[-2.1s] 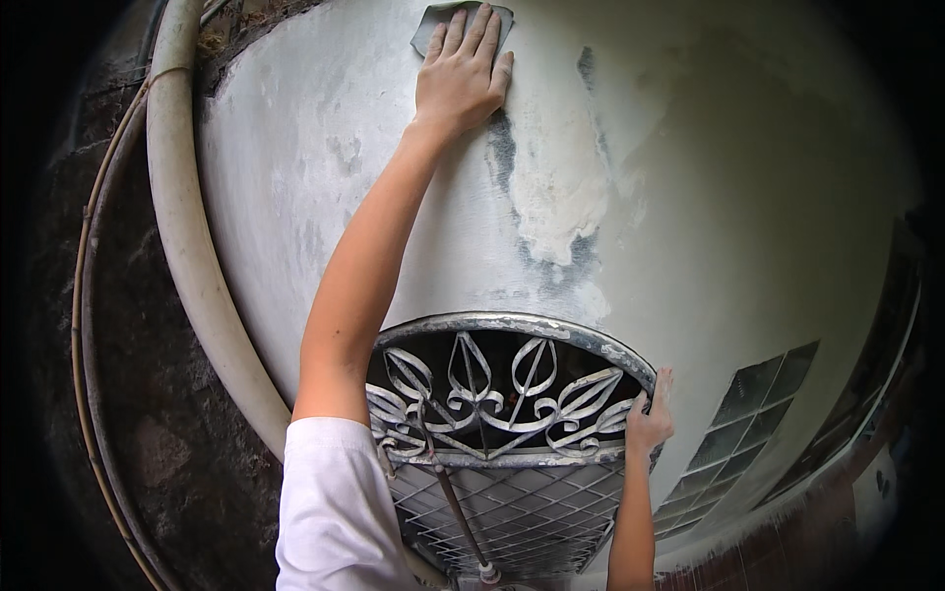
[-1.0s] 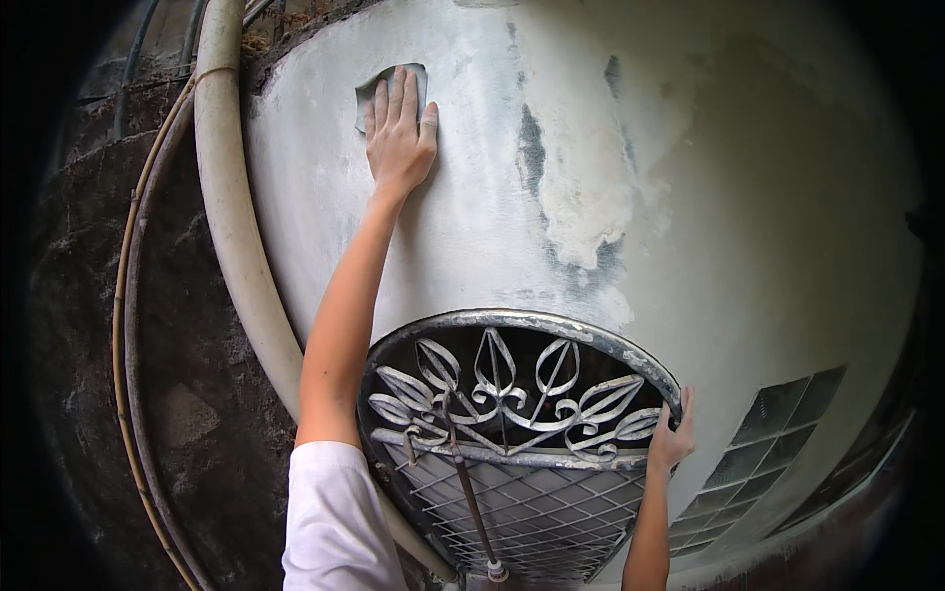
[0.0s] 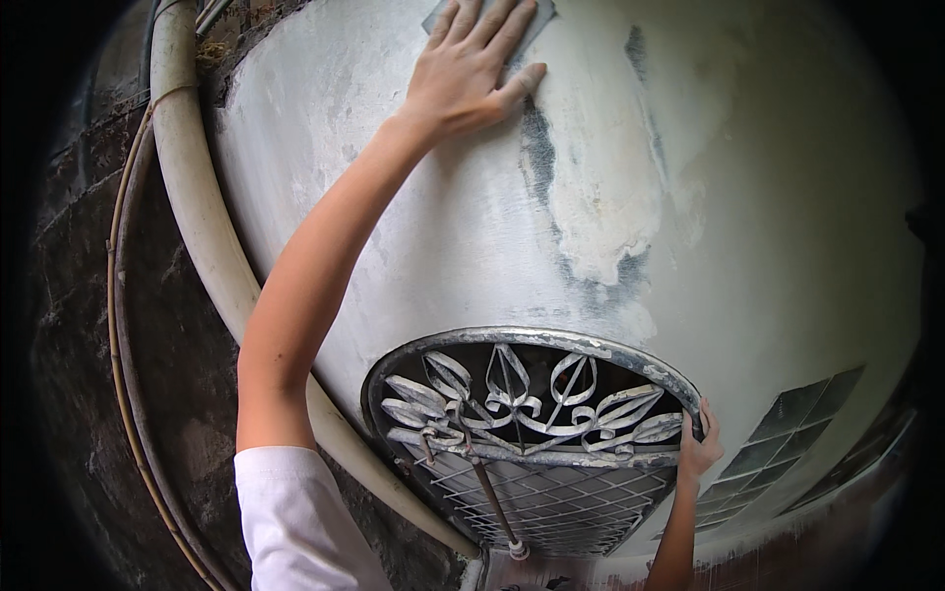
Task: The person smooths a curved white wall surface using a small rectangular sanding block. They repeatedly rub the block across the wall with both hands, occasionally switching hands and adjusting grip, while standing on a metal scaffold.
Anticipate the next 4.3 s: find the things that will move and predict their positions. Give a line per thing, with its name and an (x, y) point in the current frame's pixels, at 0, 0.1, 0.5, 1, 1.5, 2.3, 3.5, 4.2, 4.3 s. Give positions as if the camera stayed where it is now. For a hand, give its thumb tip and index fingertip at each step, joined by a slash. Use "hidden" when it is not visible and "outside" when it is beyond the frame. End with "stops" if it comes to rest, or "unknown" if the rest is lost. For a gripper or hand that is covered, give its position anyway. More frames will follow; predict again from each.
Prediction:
gray sandpaper sheet: (490, 21) (547, 38) (315, 101) (400, 85) (348, 95) (302, 216) (541, 199) (492, 368) (503, 375)
left hand: (530, 70)/(516, 3) (563, 90)/(572, 25) (365, 109)/(342, 73) (431, 121)/(428, 69) (393, 115)/(370, 73) (333, 215)/(302, 192) (561, 256)/(580, 201) (478, 383)/(502, 364) (489, 392)/(514, 374)
right hand: (687, 414)/(704, 403) (688, 414)/(705, 403) (691, 414)/(707, 403) (694, 414)/(711, 403) (693, 413)/(710, 403) (693, 417)/(723, 400) (594, 528)/(602, 514) (598, 514)/(598, 501) (598, 510)/(598, 496)

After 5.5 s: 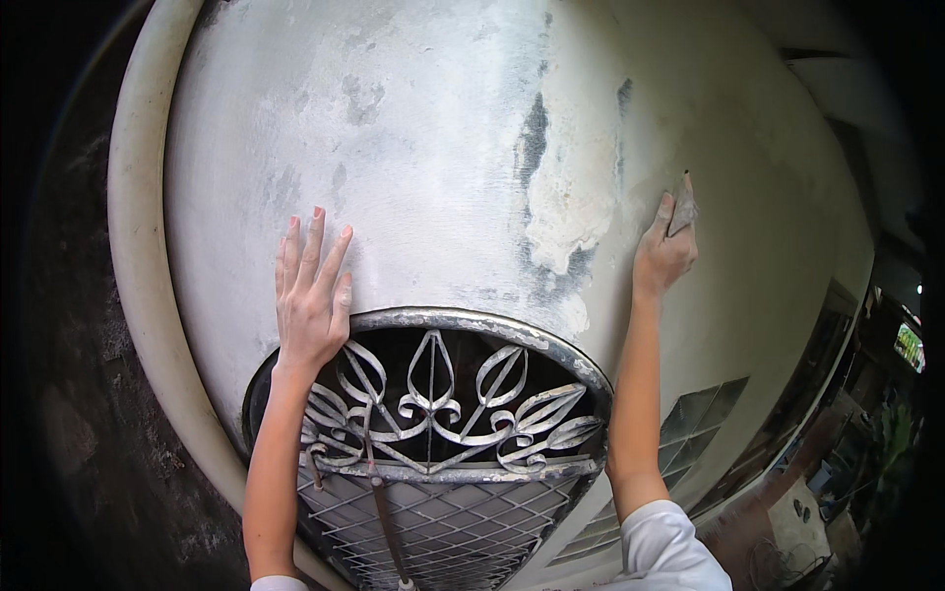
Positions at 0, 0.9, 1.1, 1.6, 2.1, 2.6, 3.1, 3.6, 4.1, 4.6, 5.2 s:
gray sandpaper sheet: (684, 207) (240, 84) (224, 181) (459, 308) (635, 463) (550, 511) (525, 540) (528, 557) (538, 552) (511, 556) (578, 435)
left hand: (341, 280)/(348, 236) (247, 255)/(220, 221) (230, 263)/(206, 232) (237, 140)/(227, 100) (380, 42)/(370, 7) (537, 120)/(527, 63) (572, 196)/(568, 138) (577, 250)/(596, 205) (572, 291)/(606, 267) (564, 161)/(590, 128) (571, 124)/(596, 95)
right hand: (669, 199)/(682, 187) (223, 120)/(214, 86) (222, 227)/(202, 200) (450, 344)/(434, 312) (635, 467)/(630, 459) (559, 498)/(550, 511) (540, 524)/(517, 521) (545, 560)/(530, 552) (557, 563)/(543, 548) (526, 562)/(511, 547) (570, 448)/(582, 428)

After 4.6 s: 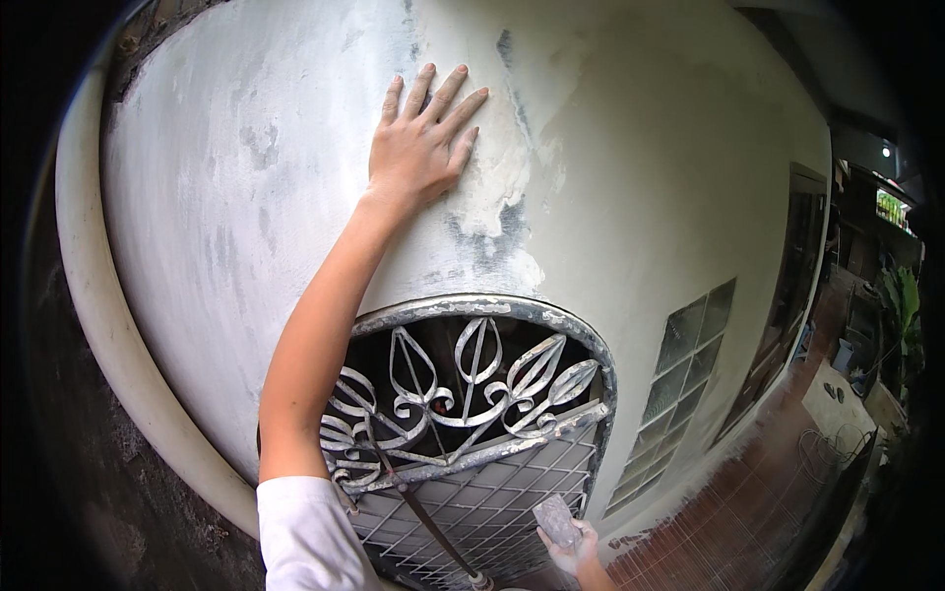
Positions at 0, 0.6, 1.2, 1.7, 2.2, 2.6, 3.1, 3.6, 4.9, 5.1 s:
gray sandpaper sheet: (557, 520) (574, 385) (471, 139) outside (464, 98) (509, 221) (519, 231) (545, 248) (497, 216) (538, 168)
left hand: (468, 130)/(483, 90) (463, 92)/(480, 57) (242, 114)/(248, 76) (208, 124)/(204, 91) (210, 150)/(196, 113) (231, 152)/(205, 116) (474, 205)/(499, 164) (456, 104)/(428, 53) (359, 214)/(385, 177) (293, 234)/(315, 193)
right hand: (573, 522)/(554, 512) (570, 400)/(577, 377) (451, 179)/(441, 137) (437, 10)/outside (444, 134)/(436, 91) (502, 262)/(483, 225) (520, 270)/(503, 229) (548, 283)/(531, 249) (489, 249)/(479, 206) (512, 204)/(515, 161)

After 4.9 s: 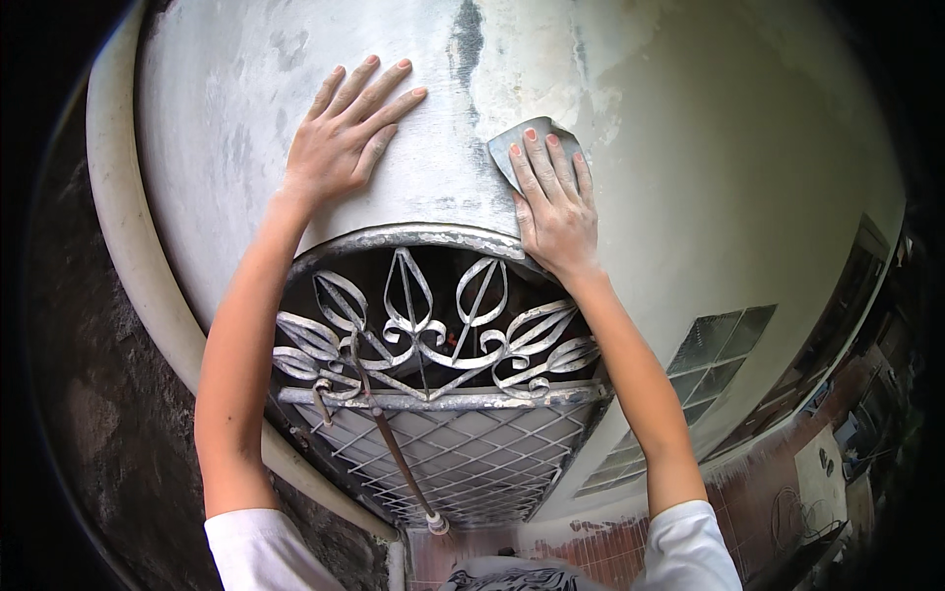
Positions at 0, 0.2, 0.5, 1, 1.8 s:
gray sandpaper sheet: (536, 155) (593, 116) (540, 160) (537, 161) (537, 142)
left hand: (386, 125)/(420, 91) (315, 137)/(344, 99) (273, 152)/(288, 114) (251, 183)/(258, 144) (294, 220)/(252, 197)
right hand: (520, 188)/(518, 140) (557, 147)/(569, 102) (519, 188)/(525, 142) (517, 193)/(524, 146) (522, 182)/(516, 133)

